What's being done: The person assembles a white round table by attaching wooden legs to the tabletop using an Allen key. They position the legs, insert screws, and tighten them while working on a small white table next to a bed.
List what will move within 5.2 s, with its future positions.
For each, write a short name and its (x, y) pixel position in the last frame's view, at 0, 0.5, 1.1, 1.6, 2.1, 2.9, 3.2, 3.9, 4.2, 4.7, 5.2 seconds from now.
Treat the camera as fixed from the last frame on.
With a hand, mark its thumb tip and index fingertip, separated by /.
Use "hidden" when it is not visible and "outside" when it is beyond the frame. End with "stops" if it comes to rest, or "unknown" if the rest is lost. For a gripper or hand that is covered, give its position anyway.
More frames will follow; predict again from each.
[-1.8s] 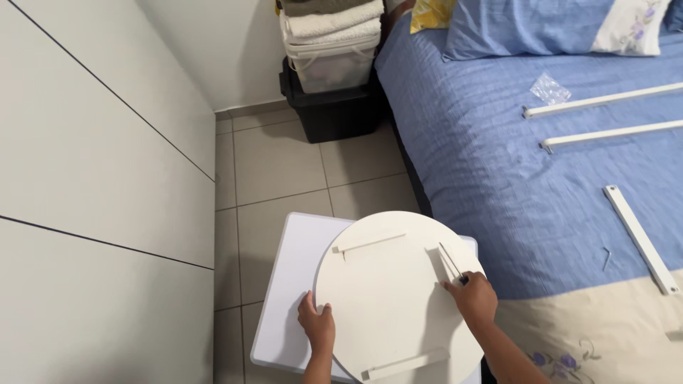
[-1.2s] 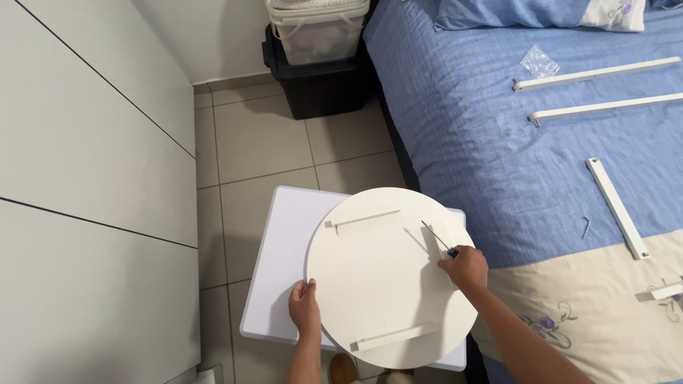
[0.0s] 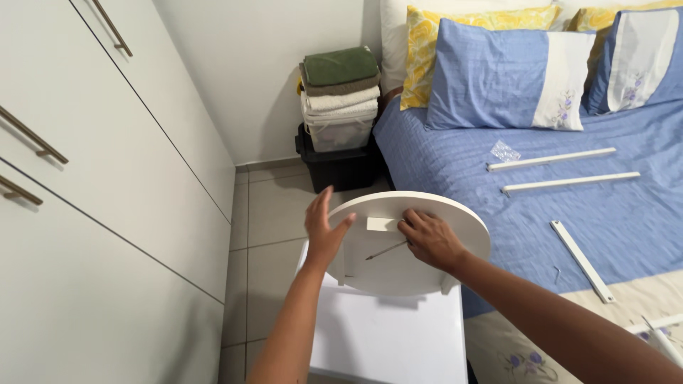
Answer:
round white tabletop: (406, 243) (398, 275) (385, 256) (381, 251) (376, 238) (383, 234) (383, 240) (383, 234) (383, 230) (377, 244) (336, 252)
dark-handled screwdriver: (397, 246) (407, 270) (409, 222) (397, 214) (389, 195) (395, 185) (392, 188) (403, 181) (406, 176) (388, 188) (446, 233)
left hand: (354, 217)/(332, 192) (369, 244)/(360, 233) (360, 238)/(354, 226) (291, 254)/(274, 256) (368, 265)/(341, 249) (412, 299)/(396, 280) (423, 290)/(413, 275) (400, 314)/(382, 294) (326, 326)/(302, 318) (450, 336)/(400, 299) (336, 274)/(322, 270)
right hand: (410, 239)/(404, 228) (400, 264)/(405, 242) (406, 238)/(419, 226) (397, 229)/(408, 215) (388, 214)/(397, 199) (390, 206)/(404, 199) (385, 210)/(400, 204) (388, 201)/(404, 201) (390, 198)/(404, 197) (374, 207)/(390, 208) (427, 231)/(421, 244)

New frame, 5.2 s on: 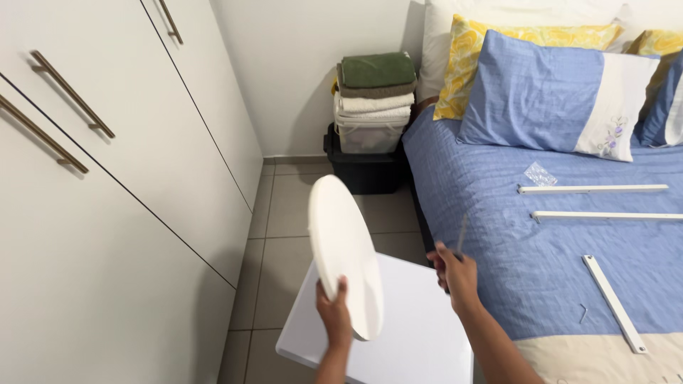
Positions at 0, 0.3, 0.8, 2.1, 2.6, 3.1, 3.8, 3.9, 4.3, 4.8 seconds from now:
round white tabletop: (346, 257) (351, 287) (371, 249) (433, 308) (432, 312) (426, 304) (378, 277) (380, 274) (392, 286) (382, 306)
dark-handled screwdriver: (459, 252) (468, 306) (480, 272) (552, 241) (545, 246) (531, 239) (457, 328) (460, 326) (485, 328) (464, 333)
left hand: (344, 279)/(331, 273) (296, 296)/(300, 297) (285, 276)/(298, 277) (305, 269)/(321, 272) (314, 269)/(331, 281) (315, 295)/(335, 299) (349, 336)/(347, 327) (350, 336)/(347, 325) (280, 280)/(306, 290) (301, 308)/(308, 317)
right hand: (439, 247)/(432, 259) (453, 294)/(445, 297) (470, 259)/(459, 255) (539, 233)/(531, 253) (529, 234)/(522, 242) (504, 245)/(483, 241) (431, 320)/(431, 318) (435, 320)/(436, 317) (458, 328)/(460, 327) (439, 336)/(445, 345)

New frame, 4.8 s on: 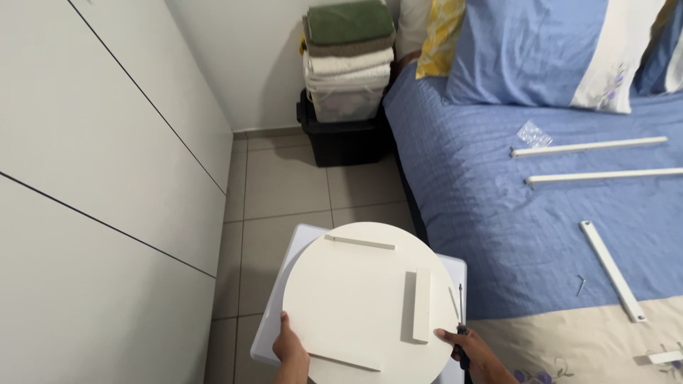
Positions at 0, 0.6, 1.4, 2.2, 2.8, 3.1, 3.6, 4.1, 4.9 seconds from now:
round white tabletop: (370, 309) (368, 307) (363, 292) (363, 292) (363, 292) (367, 293) (369, 312) stops
dark-handled screwdriver: (462, 325) (449, 334) (480, 330) (475, 280) (468, 279) (416, 305) (471, 317) (476, 356) (465, 362)
small white rectangular table: (363, 314) (363, 314) (368, 309) (369, 290) (369, 292) (372, 308) stops
left hand: (284, 311)/(293, 319) (290, 307)/(292, 337) (283, 273)/(273, 282) (284, 295)/(274, 304) (280, 298)/(264, 299) (338, 313)/(324, 296) (335, 340)/(322, 322) (341, 355)/(329, 338) (339, 352)/(308, 324)
right hand: (436, 330)/(442, 339) (429, 341)/(443, 355) (467, 324)/(467, 326) (461, 280)/(464, 273) (461, 285)/(467, 272) (419, 308)/(419, 285) (453, 318)/(449, 312) (464, 357)/(455, 356) (456, 368)/(448, 370)

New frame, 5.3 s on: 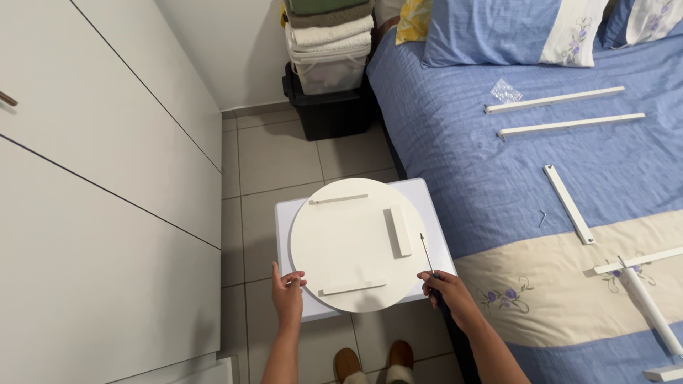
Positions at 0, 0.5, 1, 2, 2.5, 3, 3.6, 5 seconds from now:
dark-handled screwdriver: (431, 272) (443, 270) (500, 221) (561, 179) (544, 168) (537, 169) (542, 155) (515, 152)
long white table leg: (573, 124) (573, 124) (573, 124) (555, 123) (562, 123) (565, 128) (577, 133) (577, 133)
long white table leg: (555, 99) (555, 99) (555, 99) (555, 99) (555, 99) (555, 99) (534, 98) (511, 129)
left hand: (296, 277)/(275, 263) (323, 263)/(304, 245) (415, 208)/(403, 188) (483, 138)/(483, 132) (499, 142)/(498, 139) (491, 147)/(491, 140) (464, 119)/(463, 114) (421, 142)/(421, 135)
right hand: (425, 275)/(418, 279) (434, 271)/(427, 273) (493, 217)/(486, 215) (553, 169)/(556, 179) (544, 153)/(531, 158) (533, 158)/(529, 157) (536, 143)/(528, 144) (514, 130)/(507, 137)

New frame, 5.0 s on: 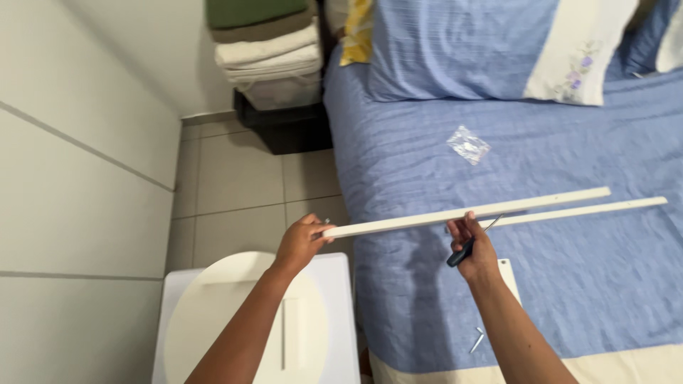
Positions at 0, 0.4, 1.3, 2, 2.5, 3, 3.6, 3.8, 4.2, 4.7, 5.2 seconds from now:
dark-handled screwdriver: (471, 244) (390, 293) (340, 361) (335, 373) (336, 374) (338, 372) (338, 373) (339, 372) (330, 376) outside outside
long white table leg: (466, 213) (392, 254) (374, 299) (372, 305) (375, 302) (376, 300) (375, 303) (376, 305) (373, 307) (355, 297) (358, 291)
left hand: (333, 239)/(336, 226) (243, 319)/(245, 302) (199, 333)/(198, 326) (185, 347)/(189, 339) (198, 344)/(203, 331) (194, 345)/(200, 332) (192, 346)/(197, 335) (192, 347)/(196, 336) (195, 349)/(198, 339) (207, 353)/(212, 346) (202, 352)/(207, 345)
right hand: (472, 214)/(464, 219) (377, 263)/(375, 268) (331, 325)/(335, 325) (328, 338)/(327, 334) (329, 339)/(328, 337) (331, 334)/(330, 333) (330, 336)/(329, 334) (330, 338)/(333, 332) (315, 340)/(324, 333) (262, 359)/(283, 354) (261, 356)/(278, 348)

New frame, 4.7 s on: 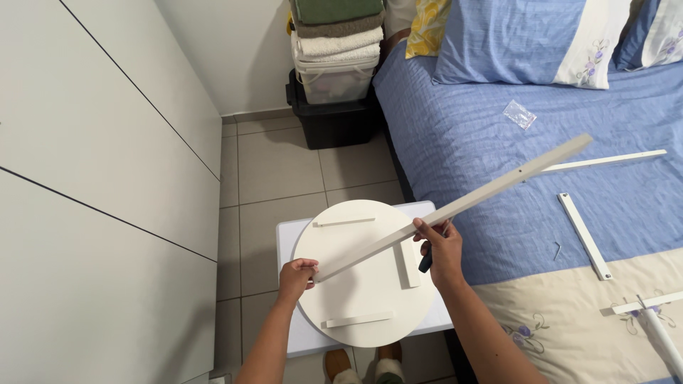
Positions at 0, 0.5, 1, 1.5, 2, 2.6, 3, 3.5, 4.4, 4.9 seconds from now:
dark-handled screwdriver: (432, 251) (431, 248) (435, 237) (432, 225) (422, 217) (396, 226) (396, 224) (399, 224) (407, 222) (445, 221)
long white table leg: (443, 214) (447, 208) (450, 205) (443, 200) (429, 197) (427, 200) (424, 199) (425, 197) (432, 195) (457, 200)
left hand: (316, 268)/(318, 264) (314, 265)/(316, 261) (319, 256)/(318, 252) (319, 235)/(322, 233) (321, 229)/(320, 226) (321, 228)/(320, 225) (320, 227)/(319, 225) (322, 228)/(321, 223) (317, 219)/(319, 215) (351, 220)/(345, 214)
right hand: (415, 220)/(425, 222) (416, 217)/(422, 217) (426, 211)/(425, 207) (428, 201)/(424, 200) (418, 197)/(416, 197) (384, 207)/(389, 206) (383, 207)/(386, 207) (390, 204)/(391, 205) (399, 201)/(400, 202) (438, 198)/(442, 199)

